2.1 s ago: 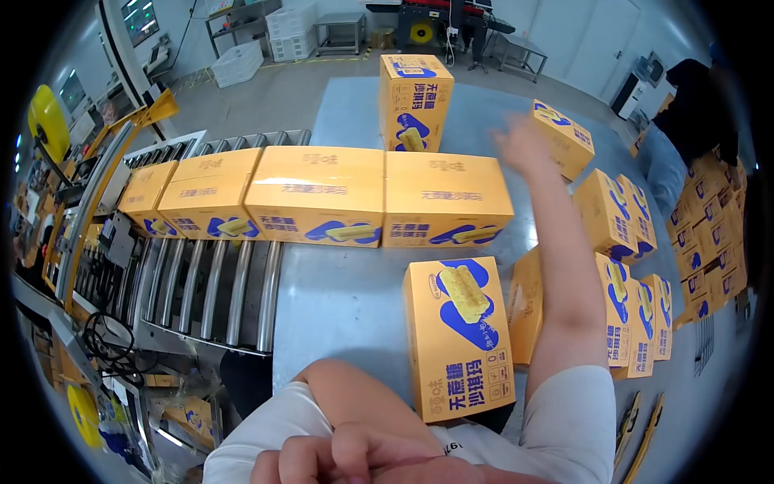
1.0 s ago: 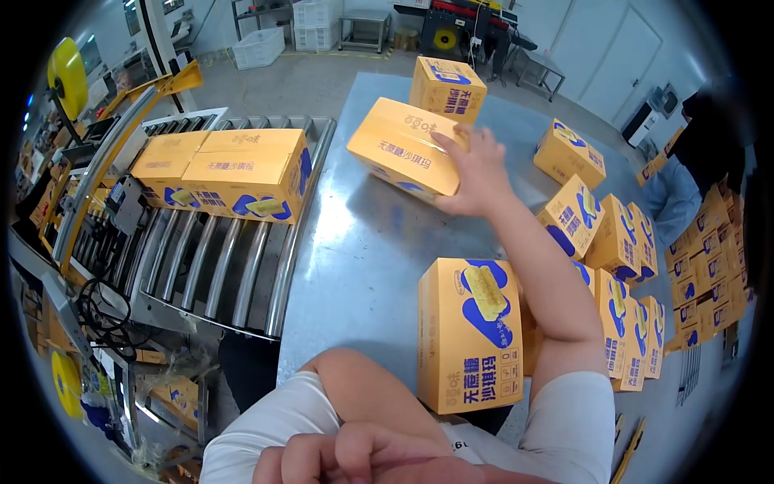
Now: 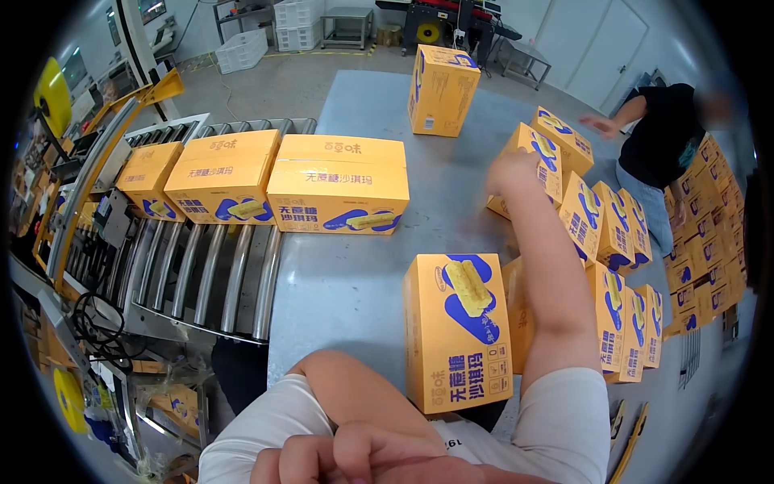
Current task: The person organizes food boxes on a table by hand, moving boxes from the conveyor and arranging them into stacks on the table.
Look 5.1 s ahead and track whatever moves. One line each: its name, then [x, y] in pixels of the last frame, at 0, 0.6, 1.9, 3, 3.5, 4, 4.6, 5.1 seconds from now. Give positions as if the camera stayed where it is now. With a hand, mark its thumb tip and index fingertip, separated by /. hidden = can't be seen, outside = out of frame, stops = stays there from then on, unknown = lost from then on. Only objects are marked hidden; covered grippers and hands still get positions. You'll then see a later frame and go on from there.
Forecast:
orange snack box: [339, 183] [338, 191] [498, 150] [518, 146] stops
orange snack box: [223, 178] [223, 178] [223, 178] [223, 178] [433, 190] [435, 189] [475, 194] [536, 202]
right hand: [494, 189]/[503, 175] [393, 205]/[390, 149] [480, 189]/[490, 163] [459, 156]/[465, 149] [454, 154]/[465, 145] [462, 152]/[474, 144] [479, 148]/[493, 143] [525, 162]/[542, 158]

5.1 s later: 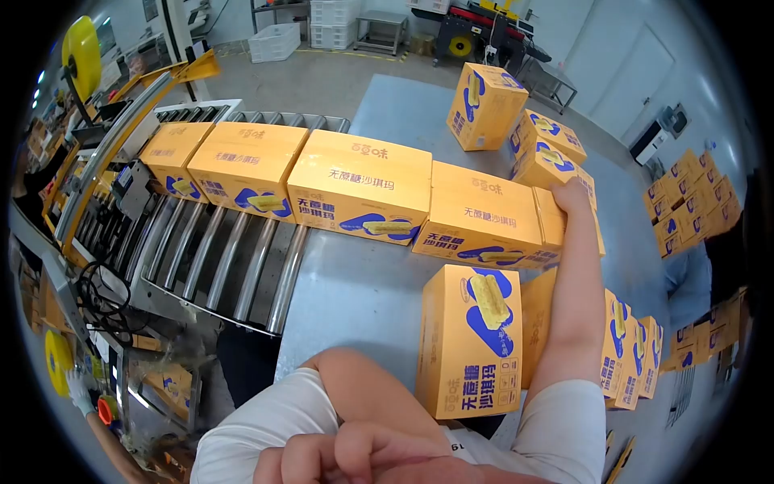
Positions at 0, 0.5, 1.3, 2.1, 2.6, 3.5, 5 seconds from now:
orange snack box: [556, 226] [573, 231] [573, 231] [552, 233] [592, 216] stops
orange snack box: [480, 218] [487, 213] [482, 177] [492, 189] [528, 172] [595, 219] [595, 219]
orange snack box: [360, 186] [360, 186] [360, 186] [360, 186] [360, 186] [516, 197] [578, 214]
orange snack box: [246, 168] [246, 168] [246, 168] [246, 168] [246, 168] [246, 168] [507, 197]
right hand: [549, 186]/[565, 184] [476, 236]/[462, 169] [493, 190]/[514, 157] [552, 236]/[553, 180] [520, 174]/[527, 159] [495, 209]/[509, 155] [489, 212]/[485, 176]

